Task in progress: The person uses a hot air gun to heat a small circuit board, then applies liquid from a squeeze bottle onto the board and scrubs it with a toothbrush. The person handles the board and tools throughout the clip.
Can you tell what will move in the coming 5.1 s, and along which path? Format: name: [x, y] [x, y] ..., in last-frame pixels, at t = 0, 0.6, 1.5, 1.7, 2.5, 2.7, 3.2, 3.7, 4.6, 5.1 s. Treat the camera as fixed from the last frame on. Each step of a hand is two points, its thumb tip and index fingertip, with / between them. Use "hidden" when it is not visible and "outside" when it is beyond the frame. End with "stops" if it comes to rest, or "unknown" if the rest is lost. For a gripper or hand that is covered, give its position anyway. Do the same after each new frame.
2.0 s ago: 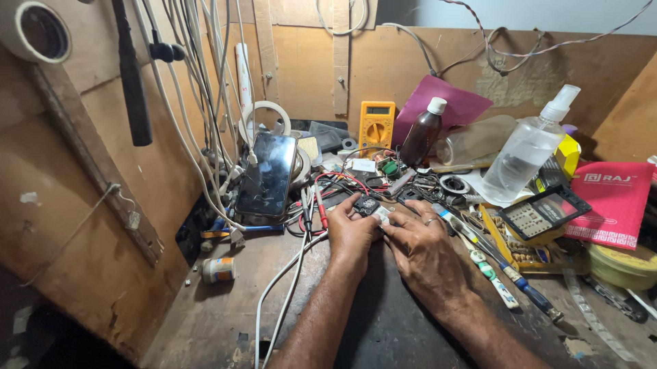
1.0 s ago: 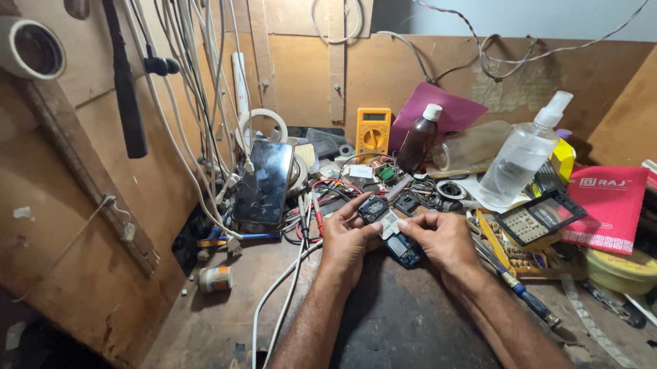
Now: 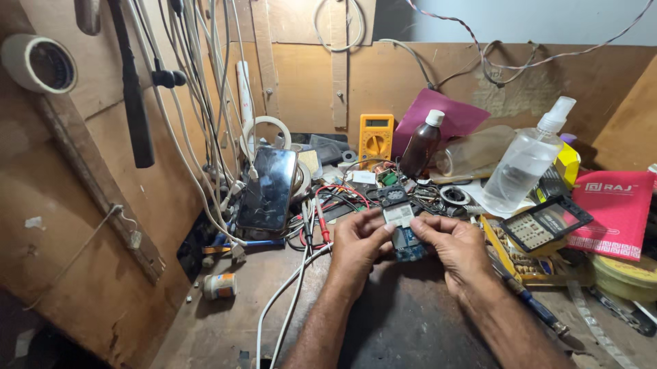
small phone circuit board: [400, 222] [425, 212] [423, 216] [424, 217] [423, 218] [423, 218] [425, 217] [429, 219] [416, 236] [410, 236]
left hand: [388, 226]/[383, 213] [382, 224]/[387, 218] [383, 229]/[385, 222] [384, 229]/[385, 221] [383, 230]/[383, 222] [383, 231]/[383, 222] [389, 230]/[376, 206] [399, 242]/[384, 204] [398, 252]/[376, 213] [395, 249]/[374, 211]
right hand: [414, 223]/[413, 221] [434, 207]/[435, 211] [429, 212]/[432, 212] [431, 215]/[433, 215] [430, 215]/[434, 214] [429, 214]/[433, 214] [432, 216]/[436, 215] [434, 215]/[461, 205] outside outside

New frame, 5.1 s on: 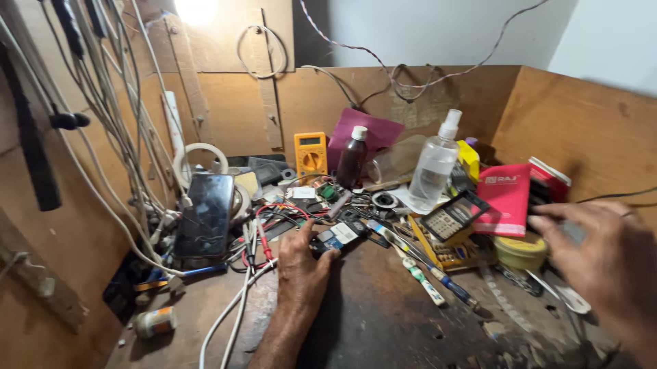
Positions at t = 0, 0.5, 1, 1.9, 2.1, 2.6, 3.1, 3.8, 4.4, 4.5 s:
small phone circuit board: [337, 237] [334, 238] [333, 227] [315, 252] [324, 256] [337, 252] [331, 260] stops
green and white toothbrush: [414, 270] hidden hidden [408, 255] [414, 248] [441, 215] [450, 207] [414, 221] stops
left hand: [333, 252]/[310, 220] [326, 259]/[300, 220] [327, 245]/[308, 213] [320, 235]/[324, 237] [328, 250]/[323, 238] [337, 254]/[332, 227] [387, 209]/[374, 204] [356, 180]/[360, 192] [391, 169]/[388, 162] [393, 170]/[389, 160]
right hand: [533, 224]/[542, 212] [359, 230]/[354, 239] [356, 228]/[355, 223] [409, 268]/[422, 258] [415, 262]/[425, 253] [437, 221]/[437, 232] [437, 215]/[436, 226] [409, 232]/[410, 226] stops

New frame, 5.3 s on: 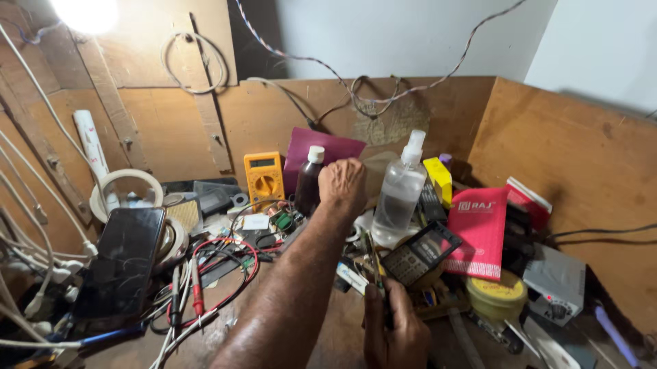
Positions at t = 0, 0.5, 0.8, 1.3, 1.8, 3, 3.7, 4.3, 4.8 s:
green and white toothbrush: [378, 279] [381, 277] [377, 290] [372, 289] [373, 287] [519, 246] [554, 250] hidden hidden
translucent squeeze bottle: [374, 172] [379, 157] [360, 143] [295, 174] [227, 233] [156, 334] outside outside outside
beige nozzle cap: hidden hidden hidden hidden [338, 104] [279, 199] [289, 219] [296, 243] [307, 280]
left hand: [353, 189]/[349, 173] [360, 159]/[351, 125] [342, 141]/[328, 106] [309, 168]/[269, 113] [272, 216]/[227, 165] [205, 324]/[170, 269] [213, 335]/[178, 276] [210, 347]/[178, 285] [203, 364]/[178, 297]
right hand: [372, 287]/[374, 279] [373, 291]/[373, 290] [368, 298]/[373, 294] [364, 298]/[371, 293] [366, 298]/[372, 291] [490, 270]/[523, 283] [541, 305]/[565, 297] unknown

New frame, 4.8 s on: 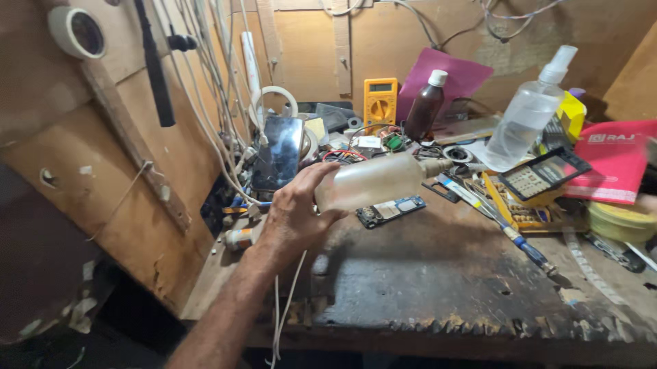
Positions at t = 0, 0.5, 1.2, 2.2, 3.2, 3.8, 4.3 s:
green and white toothbrush: hidden [468, 193] [491, 190] [467, 191] [483, 168] [468, 152] [469, 152]
translucent squeeze bottle: [372, 182] [371, 199] [382, 180] [374, 190] [365, 179] [365, 166] [360, 166]
beige nozzle cap: [435, 166] [444, 203] [460, 194] [444, 199] [444, 184] [436, 171] [434, 171]
left hand: [345, 216]/[335, 163] [338, 223]/[343, 163] [348, 176]/[319, 141] [349, 159]/[351, 171] [341, 153]/[343, 168] [341, 141]/[341, 157] [336, 140]/[334, 157]
right hand: [574, 197]/[593, 197] [445, 201]/[445, 208] [462, 190]/[456, 208] [430, 208]/[442, 193] [437, 196]/[438, 184] [432, 171]/[433, 169] [432, 172]/[436, 168]

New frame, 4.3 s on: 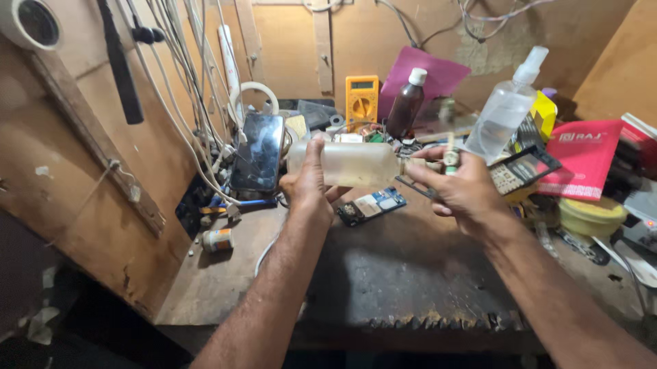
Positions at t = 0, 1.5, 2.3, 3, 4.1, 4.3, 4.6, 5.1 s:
green and white toothbrush: [451, 149] [445, 189] [441, 191] [427, 178] [458, 204] [454, 208] [474, 147] [454, 153]
translucent squeeze bottle: [344, 164] [338, 166] [364, 160] [358, 132] [344, 139] [344, 150] [346, 164] [344, 164]
beige nozzle cap: [417, 167] [455, 220] [455, 220] [455, 220] [450, 220] [447, 208] [450, 161] [433, 158]
left hand: [319, 138]/[318, 154] [312, 141]/[310, 160] [345, 127]/[336, 133] [350, 92]/[324, 98] [306, 116]/[310, 148] [311, 126]/[315, 155] [317, 138]/[316, 161] [316, 140]/[315, 165]
right hand: [415, 169]/[419, 165] [469, 206]/[464, 184] [440, 203]/[442, 192] [427, 193]/[420, 177] [448, 239]/[458, 216] [445, 223]/[454, 215] [440, 177]/[453, 155] [429, 179]/[432, 157]

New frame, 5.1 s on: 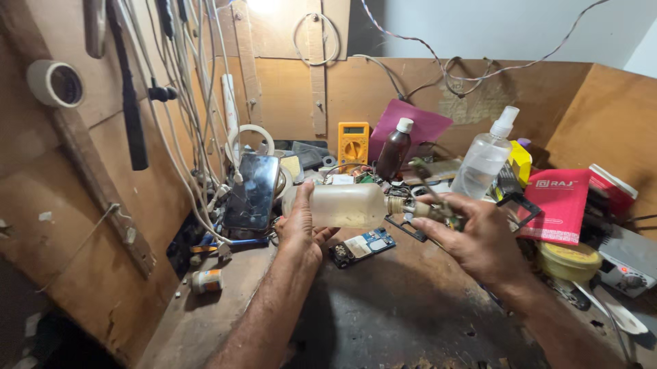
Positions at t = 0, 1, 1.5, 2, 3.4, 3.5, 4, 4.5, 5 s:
green and white toothbrush: [439, 200] [436, 180] [427, 155] [423, 155] [467, 136] [436, 180] [425, 219] stops
translucent squeeze bottle: [337, 205] [344, 202] [348, 190] [345, 188] [343, 137] [339, 139] [340, 151] [357, 145] [364, 151]
beige nozzle cap: [420, 209] [411, 197] [409, 182] [402, 176] [354, 69] [339, 74] [342, 104] [370, 104] [385, 116]
left hand: [310, 182]/[308, 205] [317, 179]/[317, 199] [317, 170]/[327, 188] [315, 167]/[327, 187] [364, 167]/[335, 147] [361, 162]/[335, 153] [360, 169]/[329, 164] [367, 173]/[330, 161] [369, 177]/[336, 161]
right hand: [417, 224]/[420, 203] [397, 200]/[409, 170] [411, 177]/[417, 184] [399, 173]/[403, 173] [433, 150]/[451, 150] [416, 188]/[434, 180] [409, 222]/[416, 222] stops

